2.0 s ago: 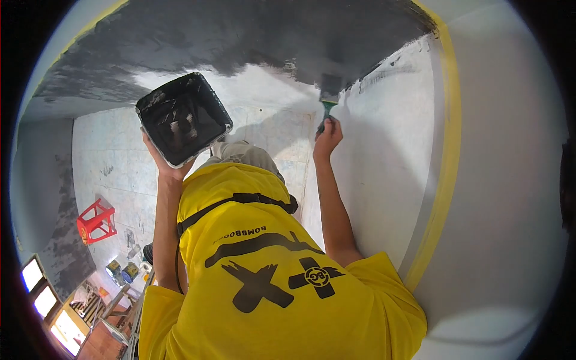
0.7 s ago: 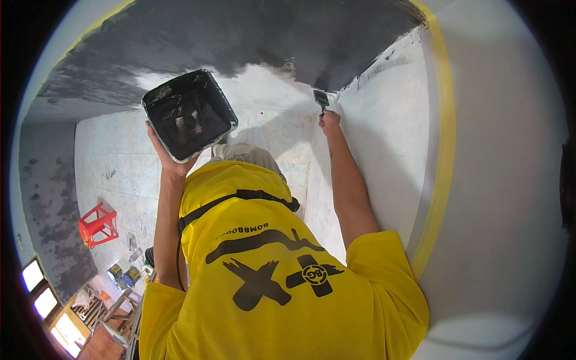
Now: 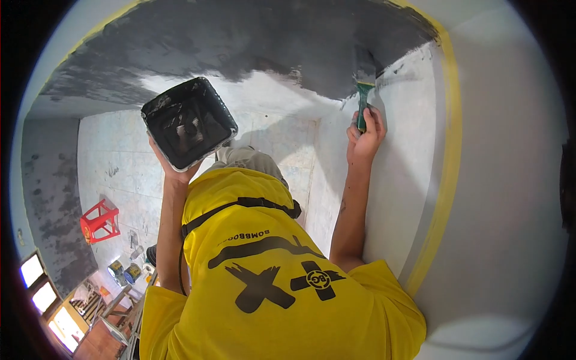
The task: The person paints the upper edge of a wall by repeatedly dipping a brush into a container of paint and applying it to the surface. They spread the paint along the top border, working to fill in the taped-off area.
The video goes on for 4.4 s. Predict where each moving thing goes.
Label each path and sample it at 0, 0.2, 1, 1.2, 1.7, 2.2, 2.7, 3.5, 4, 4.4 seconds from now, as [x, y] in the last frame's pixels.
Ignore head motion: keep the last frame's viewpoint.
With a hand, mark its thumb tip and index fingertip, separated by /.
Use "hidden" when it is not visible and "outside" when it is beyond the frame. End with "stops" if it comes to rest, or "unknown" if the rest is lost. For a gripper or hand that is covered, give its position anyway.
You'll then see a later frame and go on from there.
square black paint container: [189, 123] [187, 119] [218, 134] [221, 141] [191, 115] [182, 134] [174, 129] [176, 140] [179, 145] [176, 141]
green-handled paintbrush: [364, 88] [352, 92] [237, 145] [234, 150] [291, 116] [308, 102] [302, 109] [303, 119] [303, 124] hidden
left hand: [159, 127]/[182, 106] [155, 123]/[180, 103] [166, 121]/[207, 104] [170, 127]/[209, 113] [176, 122]/[196, 104] [168, 141]/[186, 125] [168, 132]/[181, 124] [170, 141]/[186, 137] [176, 151]/[193, 148] [181, 156]/[192, 148]
right hand: [366, 110]/[363, 109] [353, 113]/[351, 113] [257, 151]/[260, 147] [255, 156]/[258, 153] [308, 136]/[302, 137] [308, 119]/[306, 121] [301, 118]/[300, 120] [303, 115]/[302, 115] [302, 119]/[300, 122] [314, 120]/[310, 119]

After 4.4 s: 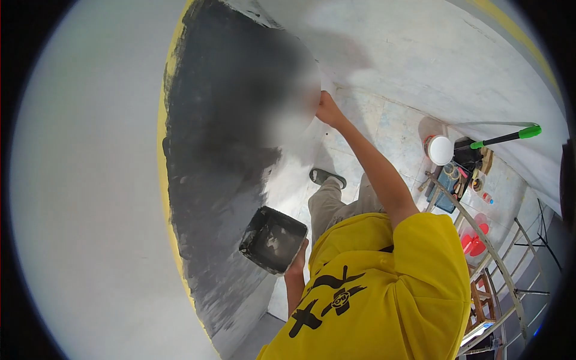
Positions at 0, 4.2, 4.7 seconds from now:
green-handled paintbrush: hidden [299, 118] [308, 179]
right hand: [303, 102]/[303, 105] [307, 121]/[310, 121] [328, 179]/[327, 177]

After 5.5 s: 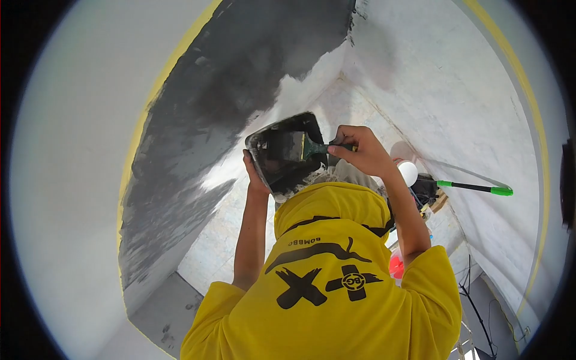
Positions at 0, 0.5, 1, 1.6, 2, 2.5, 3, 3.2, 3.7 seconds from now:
square black paint container: hidden hidden hidden hidden hidden [283, 156] [287, 163] [281, 158] [253, 179]
green-handled paintbrush: [311, 147] [336, 84] [328, 64] [331, 90] [316, 128] [309, 139] [297, 144] [294, 148] [302, 93]
right hand: [330, 148]/[342, 150] [346, 91]/[348, 96] [339, 72]/[344, 78] [336, 93]/[342, 97] [335, 127]/[346, 129] [326, 138]/[337, 141] [311, 143]/[321, 141] [313, 143]/[323, 144] [313, 99]/[319, 105]

